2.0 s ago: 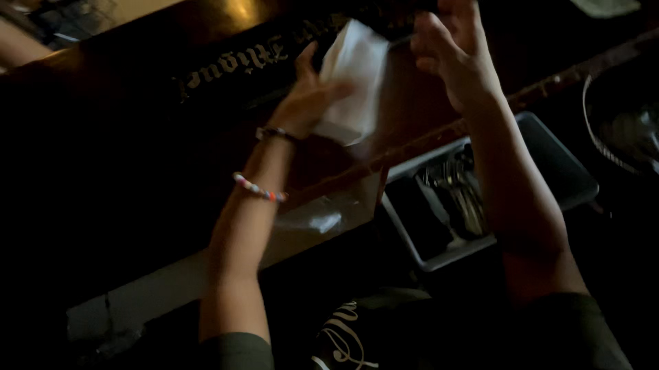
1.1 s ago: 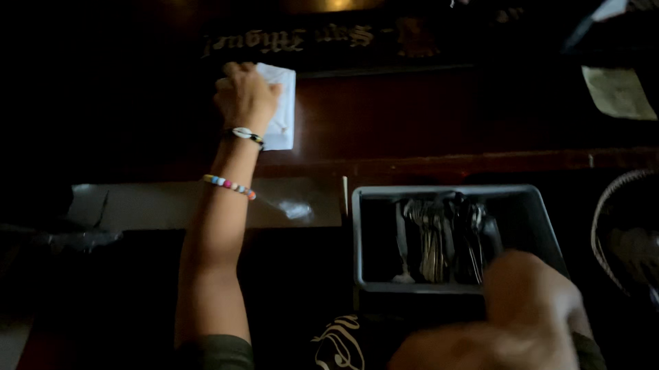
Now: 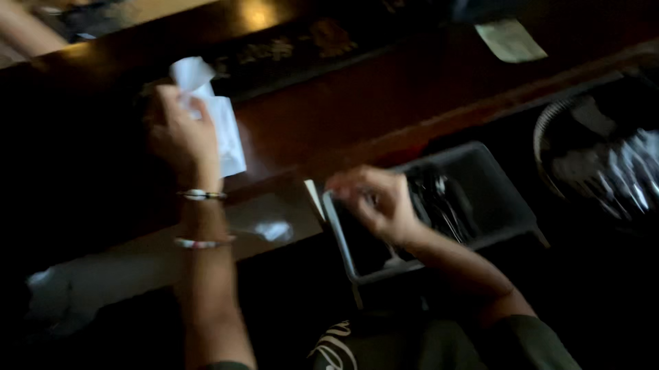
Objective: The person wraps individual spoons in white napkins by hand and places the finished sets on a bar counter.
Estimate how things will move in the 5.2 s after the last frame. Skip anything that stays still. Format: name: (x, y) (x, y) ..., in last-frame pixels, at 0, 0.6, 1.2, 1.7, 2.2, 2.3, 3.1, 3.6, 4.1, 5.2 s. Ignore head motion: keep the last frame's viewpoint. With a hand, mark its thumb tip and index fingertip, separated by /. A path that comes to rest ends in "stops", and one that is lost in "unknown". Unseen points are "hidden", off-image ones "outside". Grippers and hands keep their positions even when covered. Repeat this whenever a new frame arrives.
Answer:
white paper napkin: (193, 80) (303, 109) (264, 106) (264, 106) (264, 106) (264, 106) (264, 106) (264, 106) (264, 106) hidden
white paper napkin: hidden hidden (387, 61) (329, 90) (321, 103) (321, 106) (327, 101) (334, 113) (334, 113) hidden
white paper napkin: hidden hidden hidden hidden hidden hidden hidden (357, 82) (322, 112) (319, 101)
left hand: (190, 96)/(179, 95) (296, 94)/(258, 79) (277, 87)/(277, 70) (316, 71)/(324, 71) (278, 99)/(270, 88) (272, 104)/(268, 88) (336, 110)/(324, 86) (337, 77)/(333, 68) (317, 114)/(323, 108) (279, 97)/(286, 78)
right hand: (346, 188)/(333, 186) (330, 71)/(320, 70) (393, 35)/(393, 36) (342, 61)/(334, 61) (344, 71)/(353, 76) (345, 80)/(353, 81) (348, 68)/(354, 70) (378, 45)/(370, 52) (334, 110)/(340, 99) (349, 61)/(351, 36)

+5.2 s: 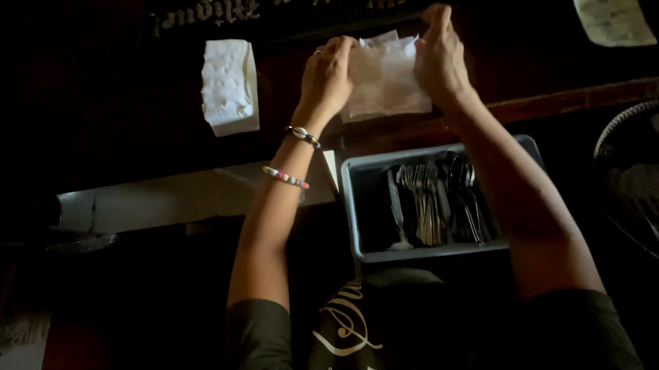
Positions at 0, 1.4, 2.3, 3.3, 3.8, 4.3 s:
white paper napkin: (386, 78) (412, 87) stops
yellow paper slip: (616, 21) (616, 21) (584, 111) (551, 184) hidden hidden
left hand: (337, 67)/(350, 47) (390, 94)/(375, 54) (394, 115)/(371, 63) (369, 105)/(354, 58) (372, 112)/(354, 55) (399, 199)/(390, 185)
right hand: (422, 39)/(434, 10) (431, 100)/(436, 58) (612, 99)/(606, 117) (559, 170)/(550, 168) (427, 145)/(423, 148) (446, 228)/(448, 235)

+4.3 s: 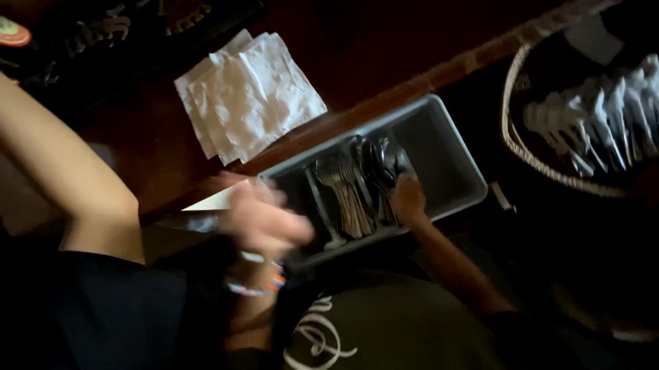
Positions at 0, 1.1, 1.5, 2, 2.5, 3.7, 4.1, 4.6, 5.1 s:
white paper napkin: (255, 97) (255, 97) (255, 97) (255, 97) (255, 97) (217, 43) (201, 48) (215, 54) (296, 186)
metal spoon and fork set: (396, 170) (356, 187) (366, 195) (350, 177) (318, 168) (243, 24) (263, 18) (274, 76) (326, 201)
left hand: (298, 199)/(284, 187) (348, 181)/(352, 189) (344, 169)/(342, 175) (330, 155)/(332, 147) (293, 127)/(296, 117) (196, 30)/(190, 19) (194, 33)/(190, 21) (214, 39)/(204, 58) (297, 173)/(287, 170)
right hand: (396, 177)/(400, 183) (371, 194)/(369, 189) (377, 217)/(371, 222) (359, 202)/(349, 194) (354, 198)/(334, 165) (245, 28)/(234, 34) (244, 32)/(237, 41) (275, 85)/(283, 89) (327, 212)/(329, 214)

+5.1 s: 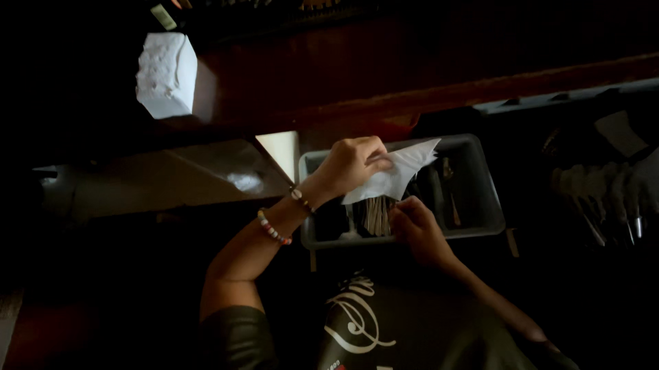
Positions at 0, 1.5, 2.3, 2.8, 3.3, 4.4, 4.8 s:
white paper napkin: (396, 171) (397, 214) (374, 215) (395, 221) (410, 219) (394, 224) (403, 210)
metal spoon and fork set: (396, 200) (418, 201) (395, 207) (398, 198) (411, 198) (402, 211) (407, 215)
left hand: (392, 163)/(381, 158) (399, 190)/(396, 193) (383, 197)/(403, 148) (398, 202)/(380, 194) (403, 202)/(402, 192) (383, 208)/(389, 195) (403, 193)/(403, 185)
right hand: (394, 210)/(396, 214) (426, 183)/(425, 181) (387, 216)/(398, 205) (400, 196)/(393, 184) (415, 183)/(408, 174) (406, 202)/(398, 188) (412, 201)/(413, 198)

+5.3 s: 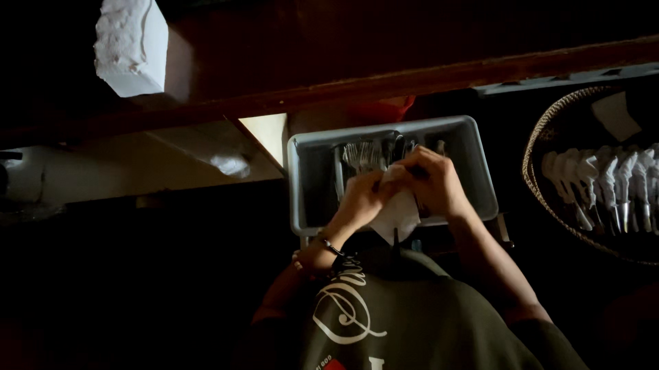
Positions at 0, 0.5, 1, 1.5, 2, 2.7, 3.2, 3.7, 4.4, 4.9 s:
white paper napkin: (396, 206) (382, 170) (371, 157) (376, 158) (367, 160) (351, 151) (354, 148) (363, 147) (337, 153) (332, 141)
metal spoon and fork set: (396, 211) (389, 190) (382, 177) (386, 177) (380, 170) (381, 166) (388, 159) (385, 167) (368, 181) (363, 180)
left hand: (397, 183)/(390, 190) (380, 160)/(381, 156) (376, 157)/(374, 147) (386, 160)/(386, 151) (357, 146)/(367, 150) (364, 152)/(363, 151) (364, 143)/(368, 140) (375, 158)/(376, 148) (372, 164)/(368, 161) (365, 164)/(349, 171)
right hand: (400, 176)/(400, 165) (399, 171)/(397, 159) (386, 171)/(387, 166) (377, 189)/(379, 176) (395, 158)/(398, 150) (376, 172)/(370, 154) (375, 169)/(369, 149) (385, 154)/(387, 157) (394, 205)/(385, 214) (401, 209)/(390, 224)

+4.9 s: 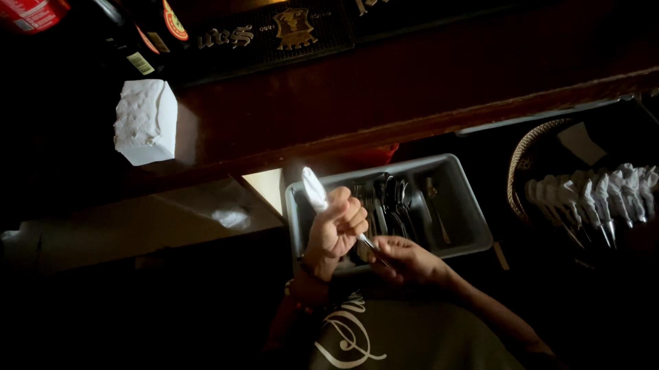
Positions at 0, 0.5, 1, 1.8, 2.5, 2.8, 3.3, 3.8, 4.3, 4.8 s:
white paper napkin: (314, 189) (322, 190) (307, 204) (305, 207) (295, 214) (291, 233) (302, 217) (304, 212) (321, 178) (329, 189)
metal spoon and fork set: (345, 221) (350, 216) (341, 229) (338, 233) (329, 234) (328, 248) (334, 240) (331, 235) (345, 204) (353, 224)
left hand: (344, 206)/(332, 213) (354, 199)/(342, 213) (350, 215)/(335, 227) (340, 224)/(331, 232) (336, 213)/(323, 232) (330, 248)/(321, 258) (333, 223)/(327, 238) (333, 210)/(333, 235) (343, 203)/(345, 196) (335, 212)/(349, 200)
right hand: (383, 245)/(375, 260) (366, 243)/(369, 241) (368, 253)/(371, 264) (370, 259)/(369, 267) (356, 261)/(357, 253) (371, 249)/(362, 275) (364, 269)/(361, 276) (353, 269)/(348, 256) (372, 235)/(374, 227) (374, 254)/(371, 259)

